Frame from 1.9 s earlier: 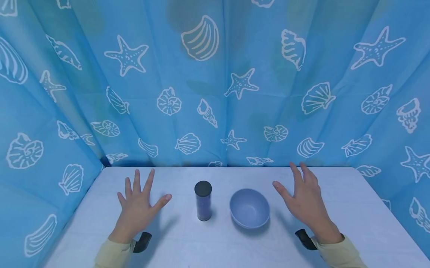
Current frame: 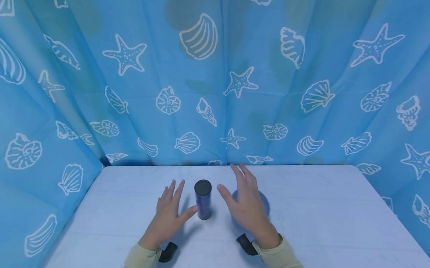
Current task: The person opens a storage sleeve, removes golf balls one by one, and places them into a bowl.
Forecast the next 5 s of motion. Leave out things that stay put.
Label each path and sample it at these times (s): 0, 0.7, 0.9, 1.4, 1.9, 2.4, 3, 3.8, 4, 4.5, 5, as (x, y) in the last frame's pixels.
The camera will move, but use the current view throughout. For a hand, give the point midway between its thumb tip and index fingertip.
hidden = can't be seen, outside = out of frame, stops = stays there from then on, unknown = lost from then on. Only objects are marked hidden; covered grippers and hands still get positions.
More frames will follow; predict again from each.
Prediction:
clear plastic sleeve tube: (204, 203) (204, 203) (204, 203) (204, 203) (202, 202) (196, 199) (192, 197) stops
blue golf ball: (204, 205) hidden hidden hidden hidden hidden hidden (187, 203) stops
left hand: (195, 190) (201, 193) (203, 194) (205, 198) (206, 197) (203, 194) (200, 194) stops
right hand: (228, 173) (212, 176) (210, 178) (204, 181) (203, 183) (203, 181) (204, 181) (205, 181) stops

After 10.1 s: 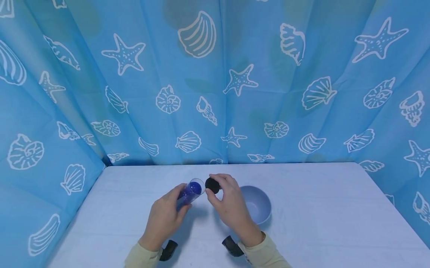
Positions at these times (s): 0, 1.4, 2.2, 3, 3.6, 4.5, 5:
black round cap: (212, 185) (204, 207) (206, 210) (207, 212) stops
right hand: (211, 180) (205, 202) (209, 206) (209, 206) (208, 192) (211, 182) (210, 181)

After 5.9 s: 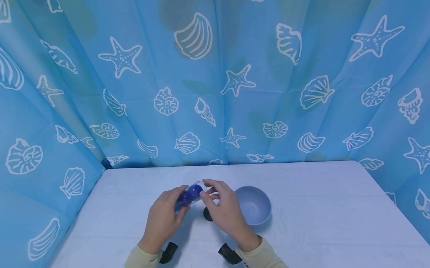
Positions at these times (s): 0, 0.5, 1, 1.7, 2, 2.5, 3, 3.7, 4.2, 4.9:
blue golf ball: (195, 193) (196, 194) (196, 194) (194, 193) (193, 193) (192, 194) (200, 193) (201, 192) (204, 191) (205, 188)
blue golf ball: (184, 199) (184, 199) (183, 199) (179, 196) (178, 196) (176, 194) (184, 193) (184, 195) (178, 195) (178, 196)
left hand: (193, 193) (193, 194) (191, 193) (187, 192) (186, 191) (184, 190) (184, 190) (185, 192) stops

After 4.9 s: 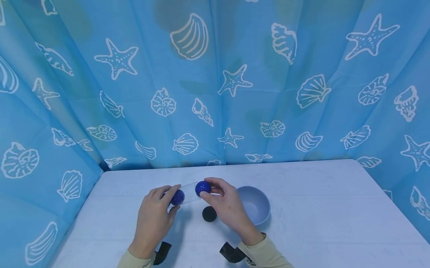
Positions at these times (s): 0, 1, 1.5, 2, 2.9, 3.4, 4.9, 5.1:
blue golf ball: (203, 189) (211, 186) (219, 185) (229, 187) (239, 189) (241, 194) (241, 204) (241, 204)
right hand: (207, 182) (215, 181) (222, 181) (232, 183) (239, 184) (241, 189) (241, 202) (241, 202)

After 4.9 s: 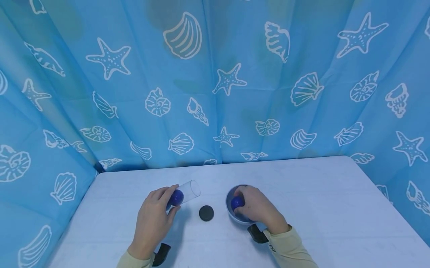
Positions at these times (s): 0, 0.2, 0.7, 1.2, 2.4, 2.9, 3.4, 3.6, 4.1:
blue golf ball: (237, 203) (238, 202) (238, 204) hidden hidden hidden (250, 207) stops
right hand: (237, 200) (237, 200) (237, 200) (237, 193) (228, 179) (222, 180) (217, 182) (214, 184) (210, 187)

